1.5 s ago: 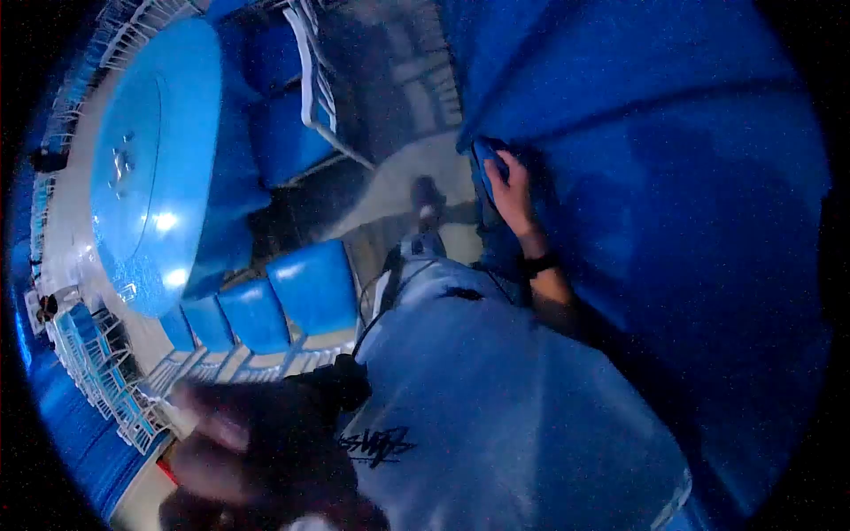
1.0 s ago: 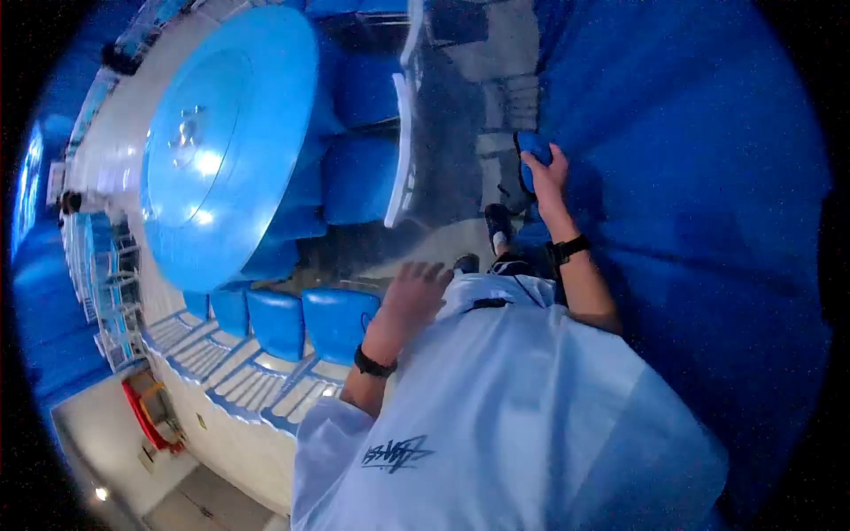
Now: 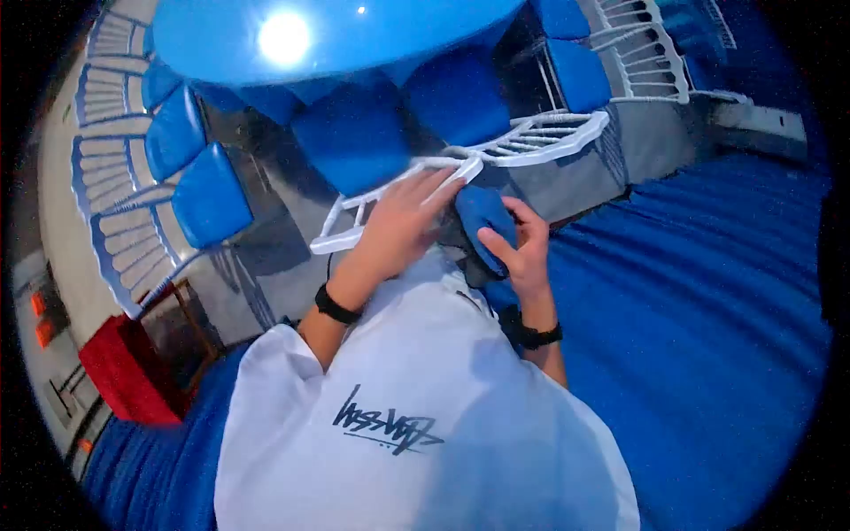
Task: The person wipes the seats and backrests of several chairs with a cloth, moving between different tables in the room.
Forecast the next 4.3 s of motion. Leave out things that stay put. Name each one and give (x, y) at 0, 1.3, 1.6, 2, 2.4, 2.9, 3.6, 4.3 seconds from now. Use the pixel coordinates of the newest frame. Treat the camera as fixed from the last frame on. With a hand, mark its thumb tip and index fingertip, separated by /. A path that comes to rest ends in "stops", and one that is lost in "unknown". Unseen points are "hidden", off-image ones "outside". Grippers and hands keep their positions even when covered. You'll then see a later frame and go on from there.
blue and gray cloth with black trim: (485, 226) (510, 194) (521, 182) (385, 121) (344, 153) (346, 143) (335, 127) (360, 122)
left hand: (435, 229)/(461, 176) (488, 232)/(474, 227) (448, 246)/(444, 218) (323, 169)/(314, 154) (324, 191)/(322, 186) (341, 170)/(341, 145) (323, 118)/(318, 104) (370, 138)/(368, 117)
right hand: (480, 234)/(493, 201) (529, 219)/(515, 193) (561, 165)/(550, 149) (474, 87)/(446, 78) (422, 141)/(407, 145) (382, 152)/(361, 146) (340, 114)/(326, 108) (389, 141)/(376, 131)

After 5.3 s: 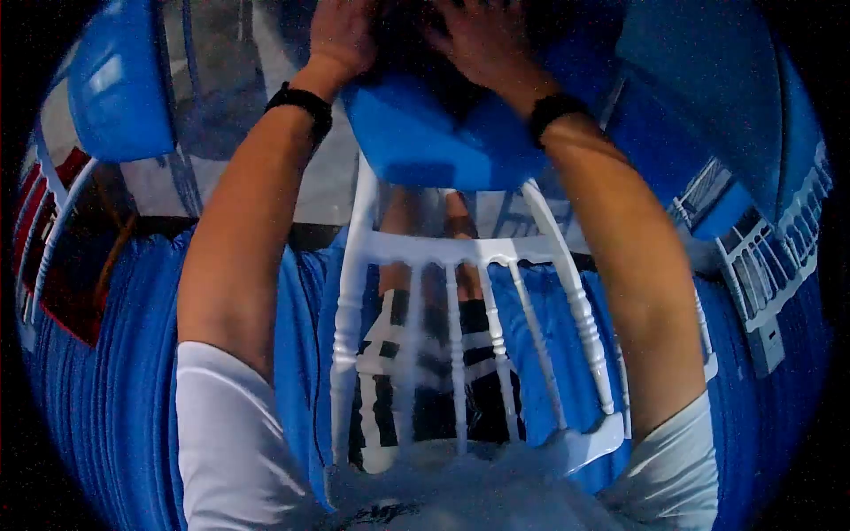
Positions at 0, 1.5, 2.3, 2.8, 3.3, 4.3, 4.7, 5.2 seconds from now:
blue and gray cloth with black trim: (418, 53) (601, 479) hidden hidden (528, 151) (628, 478) (669, 458) (666, 450)
left hand: (395, 3)/outside (390, 458)/(389, 445) outside (546, 203)/(536, 203) (551, 202)/(537, 195) (634, 528)/(668, 520) (644, 520)/(666, 518) (663, 512)/(677, 510)
right hand: (424, 22)/outside (669, 467)/(650, 459) outside outside (526, 490)/(528, 485) (650, 499)/(662, 499) (678, 487)/(686, 493) (667, 498)/(684, 501)

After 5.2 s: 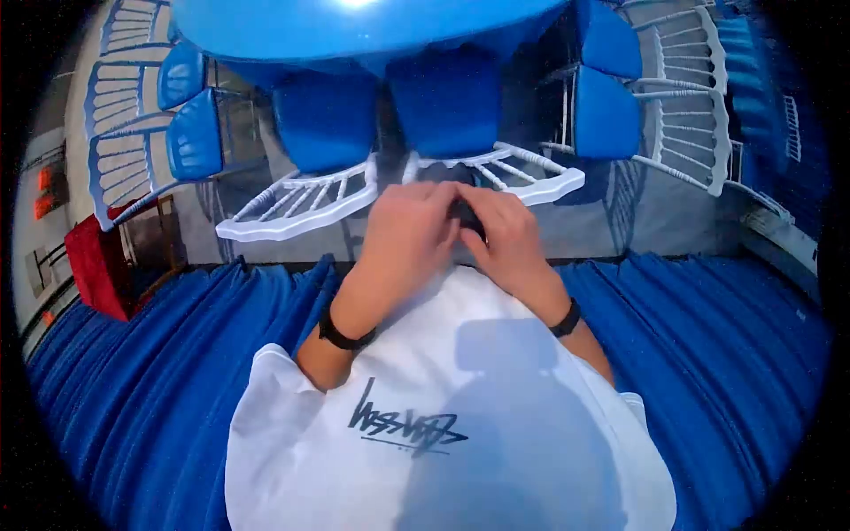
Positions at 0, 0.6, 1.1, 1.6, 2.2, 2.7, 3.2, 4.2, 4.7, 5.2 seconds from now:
blue and gray cloth with black trim: (461, 206) (464, 102) (474, 155) (474, 95) (446, 120) (445, 110) (453, 96) (425, 99) (428, 108) (444, 146)
left hand: (447, 226)/(453, 197) (439, 123)/(454, 87) (412, 141)/(416, 117) (409, 93)/(420, 80) (420, 131)/(428, 117) (436, 102)/(437, 84) (445, 74)/(442, 59) (409, 94)/(413, 80) (410, 108)/(414, 91) (449, 158)/(436, 142)
right hand: (470, 226)/(462, 187) (552, 118)/(539, 88) (560, 140)/(555, 131) (558, 86)/(547, 78) (486, 127)/(473, 116) (454, 102)/(443, 91) (472, 56)/(467, 42) (435, 85)/(423, 75) (437, 105)/(424, 97) (470, 154)/(450, 148)

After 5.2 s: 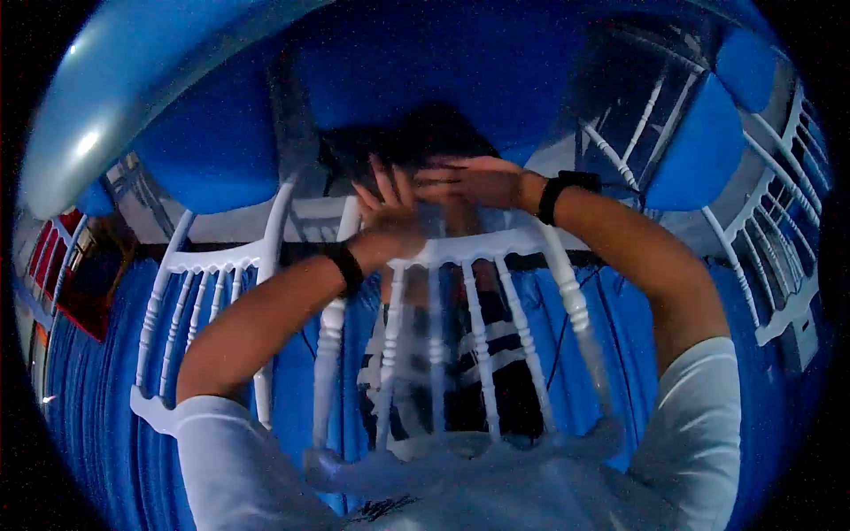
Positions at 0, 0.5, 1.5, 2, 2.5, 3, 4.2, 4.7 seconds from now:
blue and gray cloth with black trim: (418, 146) (488, 151) (475, 75) (445, 140) (369, 147) (433, 139) (392, 100) (388, 101)
left hand: (418, 219)/(396, 174) (488, 243)/(486, 206) (457, 118)/(480, 86) (398, 194)/(427, 190) (319, 191)/(351, 188) (374, 205)/(404, 195) (353, 134)/(366, 101) (377, 163)/(373, 117)
right hand: (460, 211)/(421, 198) (547, 164)/(517, 172) (535, 105)/(504, 85) (496, 181)/(465, 190) (411, 197)/(392, 201) (492, 181)/(459, 182) (429, 156)/(395, 127) (424, 151)/(392, 132)

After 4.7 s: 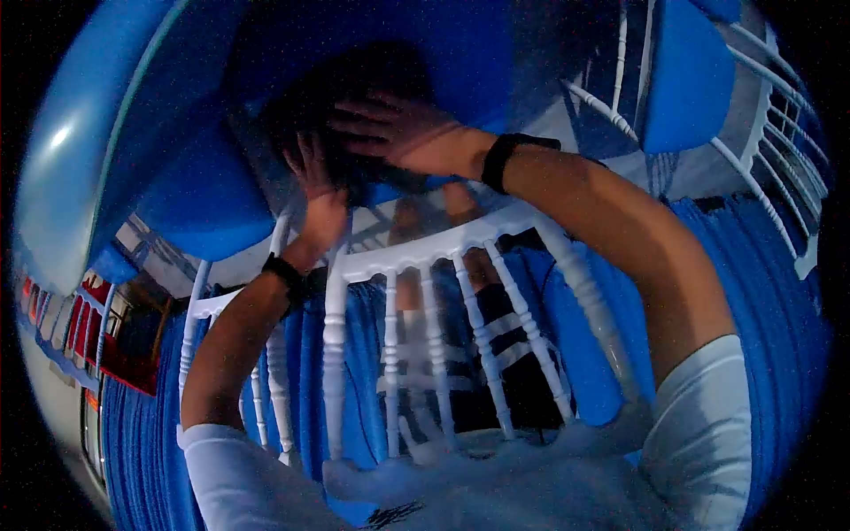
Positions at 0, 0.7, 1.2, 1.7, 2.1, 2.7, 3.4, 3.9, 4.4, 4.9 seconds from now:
blue and gray cloth with black trim: (339, 119) (426, 60) (468, 77) (458, 153) (556, 305) (602, 438) (613, 490) (705, 493) (760, 401) (790, 317)
left hand: (350, 179)/(329, 139) (409, 91)/(372, 33) (487, 123)/(493, 73) (467, 219)/(475, 195) (344, 430)/(359, 366) outside outside (685, 487)/(704, 484) (762, 416)/(769, 406) (775, 331)/(780, 314)
right hand: (384, 157)/(347, 148) (527, 85)/(513, 73) (502, 125)/(485, 108) (525, 161)/(506, 162) (627, 351)/(600, 349) (539, 501)/(530, 496) (622, 486)/(625, 483) (688, 516)/(707, 515) (742, 402)/(761, 390) (788, 341)/(793, 330)

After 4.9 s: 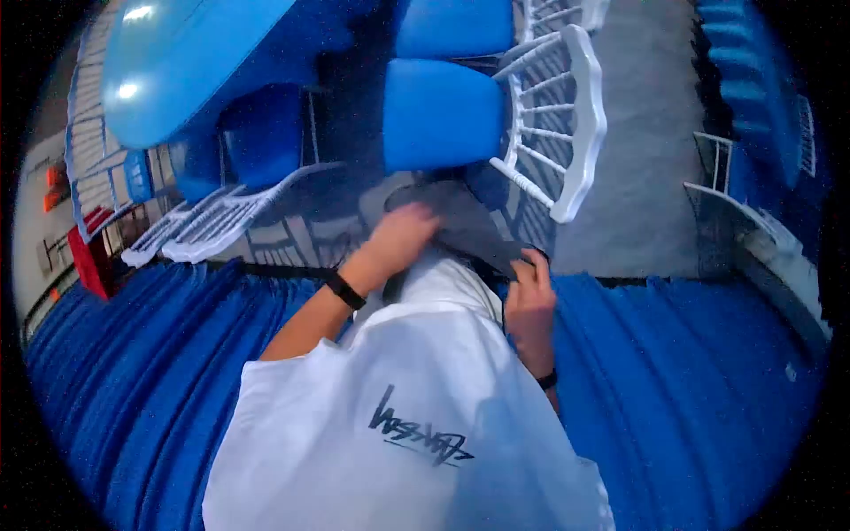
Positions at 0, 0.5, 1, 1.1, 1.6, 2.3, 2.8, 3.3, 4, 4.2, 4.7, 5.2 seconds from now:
blue and gray cloth with black trim: (462, 226) (424, 211) (424, 130) (424, 127) (415, 102) (453, 87) (466, 120) (432, 109) (434, 140) (447, 135) (465, 112) (417, 96)
left hand: (420, 236)/(432, 222) (371, 238)/(375, 227) (408, 147)/(395, 130) (407, 147)/(395, 130) (400, 115)/(387, 99) (458, 83)/(457, 65) (470, 139)/(481, 122) (413, 98)/(416, 82) (424, 154)/(415, 135) (450, 157)/(444, 138) (471, 110)/(477, 94) (403, 87)/(402, 69)
right hand: (519, 282)/(516, 263) (463, 206)/(461, 200) (426, 156)/(421, 135) (425, 156)/(422, 137) (413, 126)/(410, 106) (462, 95)/(470, 80) (461, 149)/(478, 135) (429, 111)/(424, 94) (440, 168)/(434, 148) (455, 151)/(461, 129) (475, 102)/(495, 89) (411, 86)/(410, 65)

